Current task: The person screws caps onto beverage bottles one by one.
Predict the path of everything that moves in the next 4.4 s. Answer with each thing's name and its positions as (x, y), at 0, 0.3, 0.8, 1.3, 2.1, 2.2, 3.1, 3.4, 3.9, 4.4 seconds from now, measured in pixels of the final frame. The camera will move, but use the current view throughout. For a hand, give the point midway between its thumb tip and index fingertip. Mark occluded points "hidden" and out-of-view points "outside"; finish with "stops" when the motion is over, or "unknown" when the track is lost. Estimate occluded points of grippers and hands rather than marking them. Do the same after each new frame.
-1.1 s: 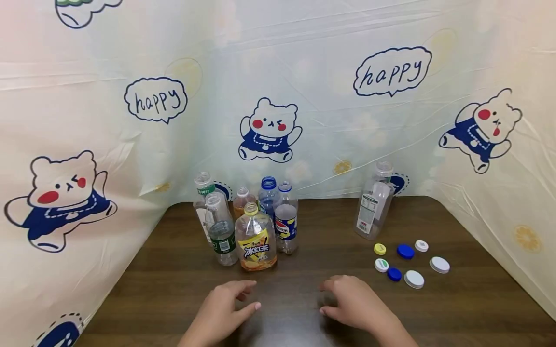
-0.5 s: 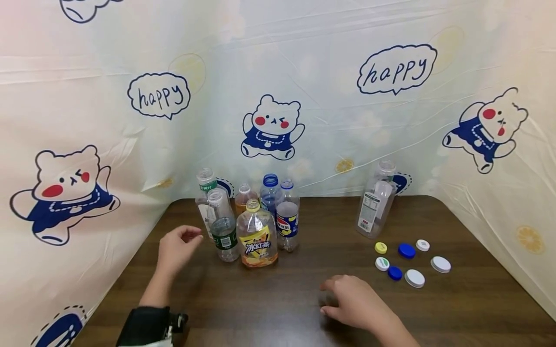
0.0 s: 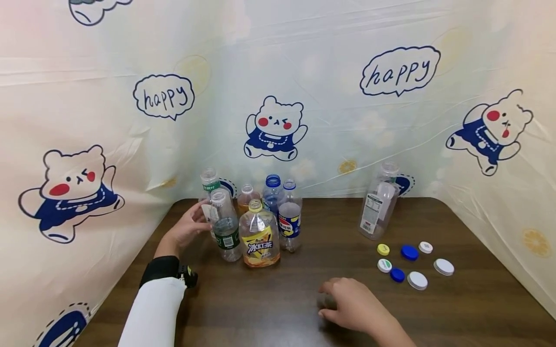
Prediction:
clear tea bottle with green neck band: (212, 205) (212, 206) (211, 205) (207, 209) (189, 246) (194, 252) (275, 271) (290, 272) (292, 271) (293, 268)
left hand: (207, 212) (211, 207) (212, 206) (204, 209) (185, 243) (190, 251) (271, 269) (287, 270) (291, 268) (291, 266)
right hand: (319, 308) (321, 309) (321, 308) (321, 308) (322, 311) (323, 311) (326, 313) (328, 313) (377, 278) (438, 262)

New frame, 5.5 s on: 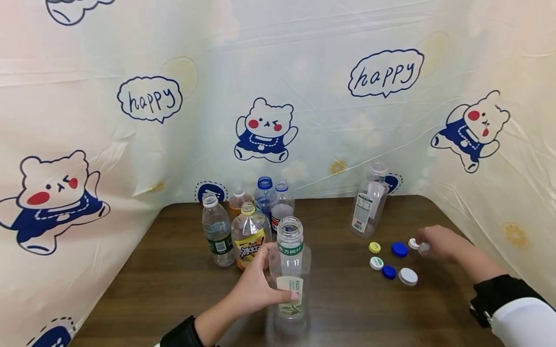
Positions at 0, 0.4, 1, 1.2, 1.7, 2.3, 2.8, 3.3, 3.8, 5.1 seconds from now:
clear tea bottle with green neck band: (290, 271) (292, 272) (297, 273) (297, 273) (300, 274) (300, 275) (301, 276) (301, 277) (303, 278) (301, 272)
large white cap: (424, 248) (381, 229) (313, 213) (308, 220) (306, 225) (306, 225) (306, 227) (304, 225) (308, 231) (302, 222)
right hand: (420, 251) (374, 235) (303, 224) (298, 230) (296, 237) (298, 236) (299, 237) (288, 233) (298, 242) (288, 229)

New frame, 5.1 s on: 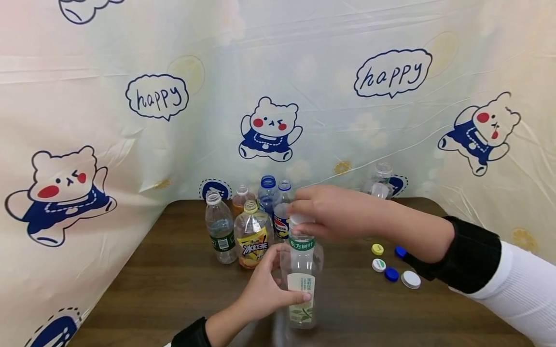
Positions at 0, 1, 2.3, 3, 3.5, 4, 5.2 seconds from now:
clear tea bottle with green neck band: (301, 272) (294, 271) (207, 261) (156, 239) (152, 237) stops
large white cap: (301, 221) (292, 222) (189, 217) (131, 202) (128, 198) stops
left hand: (298, 269) (290, 268) (204, 262) (143, 238) (139, 236) (127, 231) (225, 229)
right hand: (288, 228) (327, 248) (329, 267) stops

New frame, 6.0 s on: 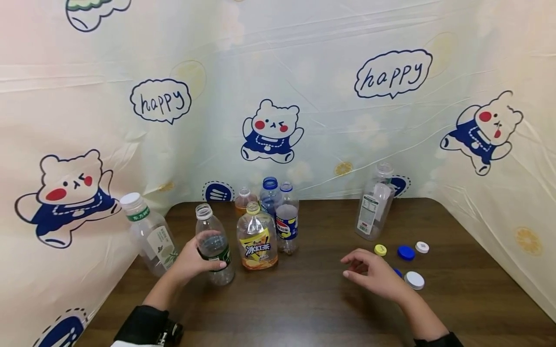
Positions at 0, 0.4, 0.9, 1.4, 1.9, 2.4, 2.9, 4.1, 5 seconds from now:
water bottle with dark green label: (214, 247) (232, 262) (268, 269) (301, 271) (303, 272) (301, 272) (300, 266) (307, 270) (307, 269)
small white cap with green logo: (382, 263) (382, 263) (382, 263) (382, 263) (382, 263) (382, 263) (380, 265) (313, 218) (309, 223)
left hand: (219, 248) (237, 266) (275, 273) (309, 276) (311, 278) (309, 277) (309, 272) (314, 273) (314, 273)
right hand: (342, 271) (347, 271) (348, 271) (342, 273) (360, 265) (377, 263) (376, 271) (305, 229) (301, 232)

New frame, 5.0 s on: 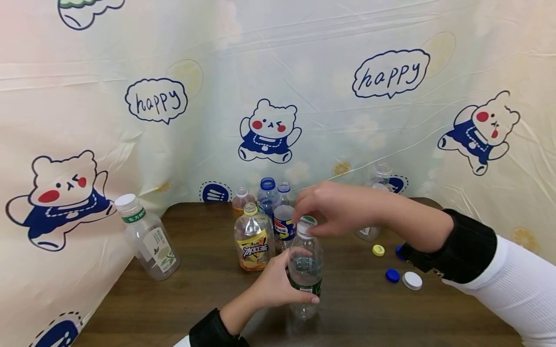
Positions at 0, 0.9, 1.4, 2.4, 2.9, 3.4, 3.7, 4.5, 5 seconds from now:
right hand: (299, 234) (301, 236) (299, 237) (298, 232) (296, 234) (299, 233) (298, 231) (297, 230) (317, 221)

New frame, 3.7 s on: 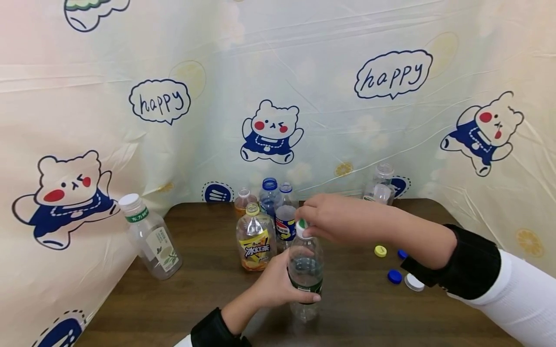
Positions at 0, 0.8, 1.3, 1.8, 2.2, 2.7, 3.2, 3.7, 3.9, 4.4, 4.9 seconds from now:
water bottle with dark green label: (305, 271) (305, 272) (302, 272) (296, 275) (292, 278) (230, 271) (203, 224) (187, 212) stops
small white cap with green logo: (304, 227) (304, 226) (301, 228) (294, 231) (289, 234) (217, 229) (190, 189) (175, 182) stops
left hand: (314, 275) (314, 274) (310, 275) (304, 276) (300, 280) (236, 272) (200, 226) (185, 213) (180, 213) (181, 213) (191, 225)
right hand: (300, 231) (299, 230) (318, 221) (322, 250) (321, 264) (323, 266) (327, 265) (329, 265) stops

